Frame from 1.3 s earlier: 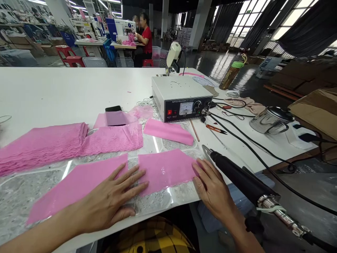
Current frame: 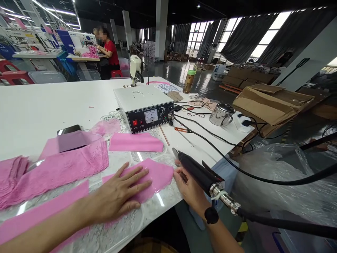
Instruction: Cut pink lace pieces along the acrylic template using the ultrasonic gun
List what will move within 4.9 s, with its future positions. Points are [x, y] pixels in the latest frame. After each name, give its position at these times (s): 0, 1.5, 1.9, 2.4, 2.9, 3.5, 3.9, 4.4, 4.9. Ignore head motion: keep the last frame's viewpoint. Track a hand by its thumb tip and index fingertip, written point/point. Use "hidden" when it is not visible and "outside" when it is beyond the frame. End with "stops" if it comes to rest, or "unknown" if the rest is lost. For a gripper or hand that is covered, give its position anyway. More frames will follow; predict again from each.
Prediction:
black ultrasonic cutting gun: [201, 174] [201, 174] [201, 174] [201, 174] [201, 174] [201, 174] [201, 174] [196, 174] [222, 156]
left hand: [140, 204]/[153, 181] [153, 200]/[163, 178] [153, 199]/[163, 179] [150, 199]/[160, 180] [154, 196]/[163, 179] [154, 196]/[165, 180] stops
right hand: [174, 173]/[173, 176] [173, 173]/[170, 172] [176, 172]/[175, 166] [173, 183]/[170, 174] [182, 186]/[178, 178] [182, 184]/[177, 179] [180, 186]/[177, 178] [186, 173]/[199, 155] [221, 148]/[214, 144]

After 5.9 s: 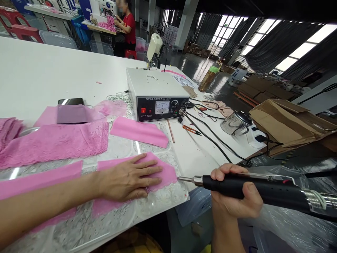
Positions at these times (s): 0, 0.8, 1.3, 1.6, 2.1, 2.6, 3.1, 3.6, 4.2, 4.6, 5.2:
black ultrasonic cutting gun: [253, 190] [253, 191] [247, 209] [206, 250] hidden hidden hidden hidden hidden hidden hidden
left hand: [148, 195]/[164, 182] [149, 196]/[162, 183] [140, 201]/[154, 182] [86, 212]/[110, 201] [70, 220]/[103, 213] [72, 223]/[97, 226] [75, 220]/[102, 219] [29, 246]/[67, 215] outside/[63, 220] outside/[64, 221] outside/[66, 220]
right hand: [246, 182]/[232, 172] [240, 183]/[230, 176] [252, 195]/[240, 181] unknown

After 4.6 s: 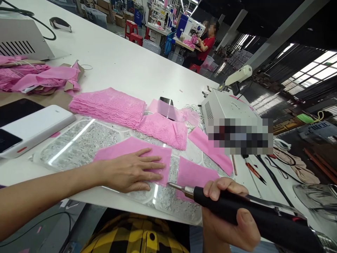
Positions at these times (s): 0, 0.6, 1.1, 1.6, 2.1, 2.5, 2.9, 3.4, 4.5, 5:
black ultrasonic cutting gun: [247, 214] [244, 213] [230, 197] [189, 178] [190, 175] [182, 172] [160, 172] [122, 163] [236, 208] [232, 210]
left hand: [149, 190]/[163, 180] [149, 192]/[163, 181] [119, 160]/[133, 158] [108, 159]/[120, 155] [118, 159]/[128, 158] [117, 155]/[127, 156] [110, 152]/[122, 152] [71, 177]/[94, 170] [73, 169]/[93, 162] [73, 169]/[94, 161]
right hand: [243, 212]/[231, 191] [234, 205]/[226, 194] [233, 198]/[224, 183] [187, 178]/[183, 161] [188, 174]/[182, 156] [181, 170]/[174, 153] [158, 168]/[154, 150] [112, 153]/[113, 141] [228, 200]/[217, 179] [224, 201]/[215, 181]

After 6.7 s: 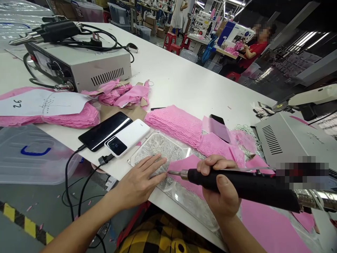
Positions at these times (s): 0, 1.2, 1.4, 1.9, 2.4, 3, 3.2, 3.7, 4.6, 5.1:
black ultrasonic cutting gun: [242, 186] [292, 178] [288, 175] [272, 167] [266, 165] outside outside outside outside outside
left hand: [154, 177]/[167, 175] [153, 174]/[173, 172] [175, 180]/[189, 176] [195, 185]/[202, 179] [197, 185]/[202, 179] [194, 185]/[202, 180] [193, 185]/[202, 180] [193, 185]/[202, 179] [194, 185]/[203, 180] [225, 229]/[236, 223]
right hand: [218, 174]/[217, 170] [260, 160]/[259, 153] [263, 158]/[263, 154] [250, 153]/[252, 149] [244, 151]/[245, 151] [329, 193]/[326, 188] [324, 192]/[323, 188] [316, 189]/[315, 185] [316, 187]/[315, 187] outside

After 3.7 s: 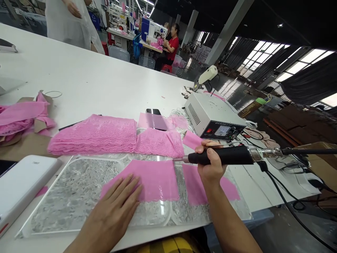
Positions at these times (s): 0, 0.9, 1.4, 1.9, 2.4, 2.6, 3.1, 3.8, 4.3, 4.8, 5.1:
black ultrasonic cutting gun: [223, 156] [224, 155] [243, 175] [240, 175] [239, 175] [238, 174] [232, 167] [208, 155] [205, 155] [191, 153] [189, 153]
left hand: [135, 202]/[144, 188] [135, 201]/[145, 188] [171, 225]/[179, 210] [178, 225]/[182, 208] [179, 226]/[181, 208] [179, 226]/[181, 208] [176, 227]/[181, 209] [132, 205]/[140, 190] [130, 208]/[138, 193] [119, 215]/[129, 199] [112, 221]/[122, 204]
right hand: [208, 150]/[208, 147] [208, 149]/[208, 149] [226, 172]/[222, 166] [224, 172]/[220, 167] [221, 172]/[217, 168] [222, 170]/[218, 165] [215, 163]/[213, 160] [192, 150]/[192, 147] [188, 150]/[188, 148] [176, 150]/[176, 147] [172, 149]/[173, 146]

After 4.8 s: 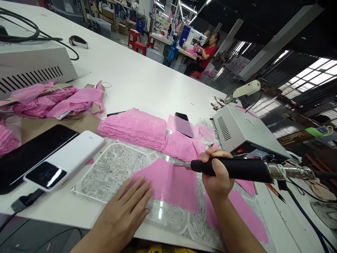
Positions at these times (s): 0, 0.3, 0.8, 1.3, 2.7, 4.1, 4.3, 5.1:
black ultrasonic cutting gun: [233, 169] [232, 168] [206, 162] [204, 162] [183, 175] outside [319, 213] [297, 197]
left hand: [145, 203]/[155, 192] [139, 205]/[149, 193] [130, 208]/[140, 195] [129, 209]/[140, 194] [126, 216]/[134, 200] [150, 215]/[166, 211] [202, 223]/[211, 217] [223, 225]/[221, 208]
right hand: [214, 160]/[214, 158] [211, 158]/[212, 155] [187, 154]/[187, 150] [184, 156]/[186, 154] [165, 169]/[166, 163] [303, 193]/[297, 184] [292, 196]/[287, 190] [273, 185]/[272, 178]

